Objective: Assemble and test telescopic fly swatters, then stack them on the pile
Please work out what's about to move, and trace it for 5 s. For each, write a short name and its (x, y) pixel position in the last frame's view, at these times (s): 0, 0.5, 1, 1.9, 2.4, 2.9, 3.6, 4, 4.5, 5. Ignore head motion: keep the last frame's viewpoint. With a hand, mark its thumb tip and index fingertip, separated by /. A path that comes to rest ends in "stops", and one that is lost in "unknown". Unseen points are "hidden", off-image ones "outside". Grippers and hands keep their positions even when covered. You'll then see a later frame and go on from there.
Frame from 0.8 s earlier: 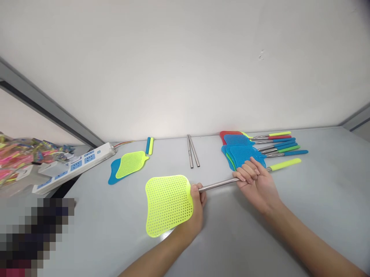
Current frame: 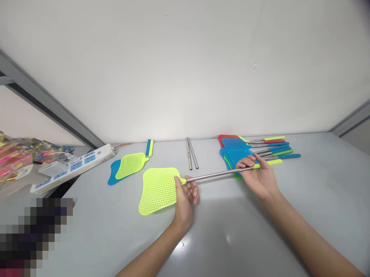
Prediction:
yellow-green telescopic fly swatter: (201, 178) (207, 179) (210, 193) (219, 201) (206, 191) (203, 185) (200, 192) (204, 198) (207, 200) (205, 197)
left hand: (178, 177)/(193, 184) (224, 212)/(231, 211) (212, 194)/(217, 194) (219, 202)/(221, 215) (206, 188)/(206, 206) (202, 186)/(202, 203) (201, 186)/(202, 200) (206, 188)/(213, 194) (207, 188)/(210, 205) (204, 187)/(206, 206)
right hand: (255, 154)/(258, 161) (254, 154)/(258, 160) (250, 153)/(254, 161) (242, 147)/(248, 158) (212, 122)/(224, 136) (205, 126)/(214, 141) (197, 132)/(204, 146) (214, 120)/(211, 130) (221, 118)/(227, 134) (217, 124)/(223, 139)

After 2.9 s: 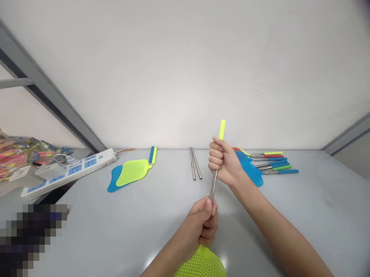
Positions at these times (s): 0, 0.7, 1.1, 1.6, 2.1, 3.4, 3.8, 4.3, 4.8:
yellow-green telescopic fly swatter: (212, 196) (209, 203) (214, 209) (216, 212) (214, 209) (209, 211) (210, 210) (219, 212) (228, 201)
left hand: (210, 197)/(210, 215) (209, 197)/(211, 212) (215, 199)/(222, 206) (215, 199)/(218, 217) (212, 198)/(214, 218) (209, 194)/(215, 201) (207, 191)/(218, 193) (221, 203)/(227, 206) (226, 212)/(226, 218)
right hand: (215, 138)/(223, 152) (207, 143)/(213, 157) (224, 133)/(222, 142) (231, 132)/(235, 147) (226, 137)/(231, 151) (215, 143)/(216, 147) (220, 141)/(219, 144) (231, 135)/(231, 138) (254, 127)/(254, 131)

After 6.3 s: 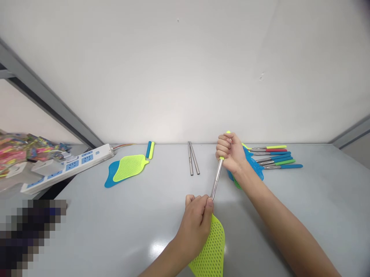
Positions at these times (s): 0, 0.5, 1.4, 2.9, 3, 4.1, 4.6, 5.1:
yellow-green telescopic fly swatter: (212, 200) (207, 198) (207, 194) (205, 199) (205, 199) (203, 199) (202, 196) (207, 192)
left hand: (211, 201)/(209, 218) (209, 197)/(201, 211) (207, 198)/(206, 211) (205, 196)/(205, 212) (205, 195)/(205, 213) (204, 196)/(201, 210) (203, 193)/(201, 207) (207, 193)/(207, 200)
right hand: (224, 135)/(229, 143) (224, 133)/(222, 133) (232, 131)/(238, 139) (224, 136)/(229, 148) (225, 136)/(230, 148) (227, 139)/(232, 145) (224, 140)/(229, 147) (232, 138)/(237, 143)

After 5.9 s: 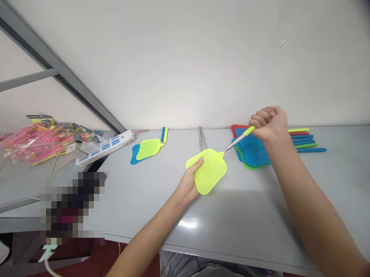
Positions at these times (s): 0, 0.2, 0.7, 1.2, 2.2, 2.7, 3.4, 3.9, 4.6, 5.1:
yellow-green telescopic fly swatter: (222, 154) (221, 154) (219, 155) (219, 155) (217, 156) (228, 155) (259, 165) (280, 171) stops
left hand: (202, 158)/(210, 157) (202, 160)/(208, 158) (201, 160)/(202, 156) (200, 161)/(200, 158) (198, 164)/(200, 161) (206, 166)/(210, 162) (217, 171)/(223, 178) (218, 171)/(224, 179) (208, 166)/(213, 171) (160, 149)/(153, 143)
right hand: (266, 108)/(273, 117) (262, 108)/(270, 118) (260, 111)/(267, 119) (260, 112)/(266, 120) (255, 115)/(259, 121) (263, 116)/(270, 118) unknown

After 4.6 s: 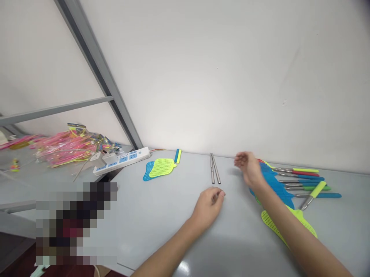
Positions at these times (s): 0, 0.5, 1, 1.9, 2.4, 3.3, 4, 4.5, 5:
yellow-green swatter head: (162, 167) (163, 166) (174, 173) (206, 191) (200, 190) stops
telescopic metal rod: (212, 169) (212, 169) (214, 169) (236, 199) (229, 192) (233, 200) (266, 222) (278, 229) (279, 234)
left hand: (223, 193)/(227, 199) (174, 168)/(168, 162) unknown
right hand: (244, 155)/(239, 156) (214, 177)/(213, 174) (214, 180)/(217, 180) (239, 199)/(238, 205) (243, 201)/(239, 197) (251, 197)/(249, 210) (242, 214)/(240, 233) (239, 218)/(252, 241) (237, 219)/(252, 241)

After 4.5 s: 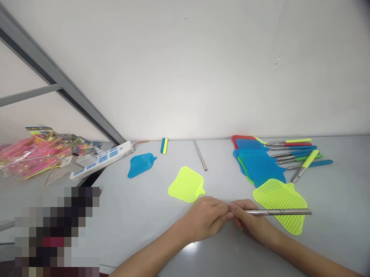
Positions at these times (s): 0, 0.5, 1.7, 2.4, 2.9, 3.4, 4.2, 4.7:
telescopic metal rod: (269, 212) (269, 217) (266, 207) (261, 205) (262, 203) (262, 203) (258, 204) (252, 197)
left hand: (230, 214)/(226, 222) (227, 213)/(219, 223) (212, 198)/(201, 207) (216, 201)/(213, 202) (213, 196)/(212, 198) (208, 191)/(210, 192) (213, 200)/(217, 198) (212, 205)/(218, 203)
right hand: (229, 204)/(242, 225) (227, 205)/(242, 224) (234, 197)/(247, 216) (234, 194)/(243, 215) (235, 192)/(243, 214) (236, 190)/(244, 212) (234, 194)/(241, 215) (231, 192)/(237, 208)

